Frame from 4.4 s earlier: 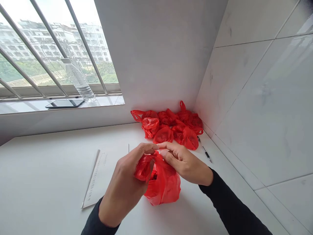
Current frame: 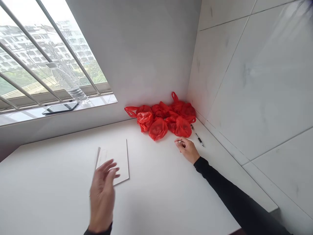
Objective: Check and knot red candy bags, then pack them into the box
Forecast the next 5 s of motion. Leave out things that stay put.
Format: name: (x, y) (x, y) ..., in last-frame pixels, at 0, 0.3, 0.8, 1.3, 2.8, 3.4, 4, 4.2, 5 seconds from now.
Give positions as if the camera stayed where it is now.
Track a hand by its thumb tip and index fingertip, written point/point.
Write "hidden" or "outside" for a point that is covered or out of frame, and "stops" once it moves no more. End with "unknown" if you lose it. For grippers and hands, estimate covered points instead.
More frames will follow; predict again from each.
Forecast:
red plastic candy bag: (158, 129) (156, 128) (172, 174) (170, 174) (150, 146) (151, 145) (157, 146) (152, 145) (149, 152)
left hand: (122, 161)/(120, 156) (162, 136)/(160, 136) (162, 161)/(162, 153) (155, 163)/(155, 163) (132, 133)/(131, 135) (120, 133)/(125, 127) (145, 139)/(147, 134) (130, 128)/(131, 132) (132, 148)/(120, 162)
right hand: (175, 143)/(175, 144) (177, 140)/(177, 143) (173, 146)/(171, 146) (166, 156)/(163, 149) (165, 127)/(166, 128) (172, 128)/(170, 125) (166, 126)/(165, 129) (169, 123)/(165, 125) (176, 150)/(184, 156)

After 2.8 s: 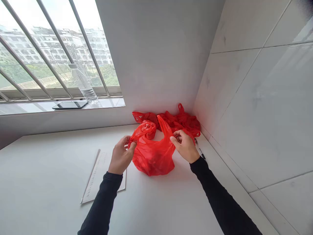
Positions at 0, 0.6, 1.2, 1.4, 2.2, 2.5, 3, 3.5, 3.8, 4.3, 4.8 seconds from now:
red plastic candy bag: (153, 155) (155, 154) (160, 156) (156, 155) (153, 162) (158, 169) (157, 171) (160, 171) stops
left hand: (138, 140)/(137, 142) (128, 138)/(132, 132) (151, 147)/(153, 142) (138, 135)/(138, 139) (138, 157)/(124, 170) (141, 162)/(129, 177) (148, 164)/(143, 171) (146, 175)/(154, 156) (148, 175)/(154, 164) (146, 173)/(150, 161) (145, 172)/(149, 154)
right hand: (171, 138)/(173, 138) (178, 139)/(177, 136) (174, 137)/(172, 139) (177, 135)/(173, 136) (183, 165)/(191, 173) (189, 166)/(190, 173) (177, 153)/(168, 141) (173, 168)/(163, 166) (173, 164)/(165, 165) (173, 163)/(170, 165) (169, 159)/(169, 159)

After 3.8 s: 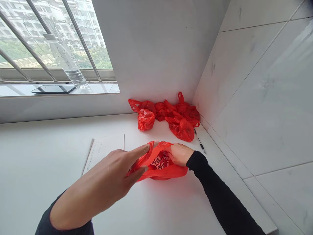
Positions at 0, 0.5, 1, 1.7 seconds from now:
left hand: (147, 167)/(153, 155) (144, 164)/(149, 152) (144, 163)/(148, 144) (143, 163)/(145, 137)
right hand: (171, 154)/(164, 155) (172, 153)/(169, 155) (167, 149)/(167, 149) (163, 156)/(156, 152)

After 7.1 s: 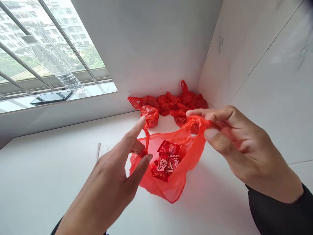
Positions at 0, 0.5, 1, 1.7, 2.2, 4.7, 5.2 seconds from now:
red plastic candy bag: (167, 163) (179, 180) (189, 187) (196, 203) (169, 204) outside hidden
left hand: (144, 155)/(145, 127) (163, 150)/(168, 142) (165, 135)/(166, 162) (211, 171)/(201, 198) (190, 169)/(195, 177) unknown
right hand: (205, 132)/(203, 130) (171, 155)/(165, 150) (201, 149)/(180, 141) (205, 165)/(188, 140) (193, 162)/(186, 159) unknown

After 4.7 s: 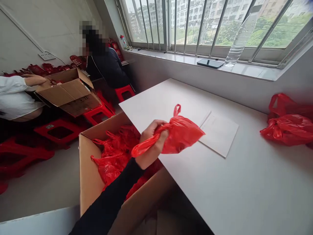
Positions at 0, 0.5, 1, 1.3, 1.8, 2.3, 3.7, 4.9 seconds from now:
red plastic candy bag: (288, 131) (288, 131) (288, 131) (288, 131) (307, 130) (264, 158) (269, 171) (269, 174)

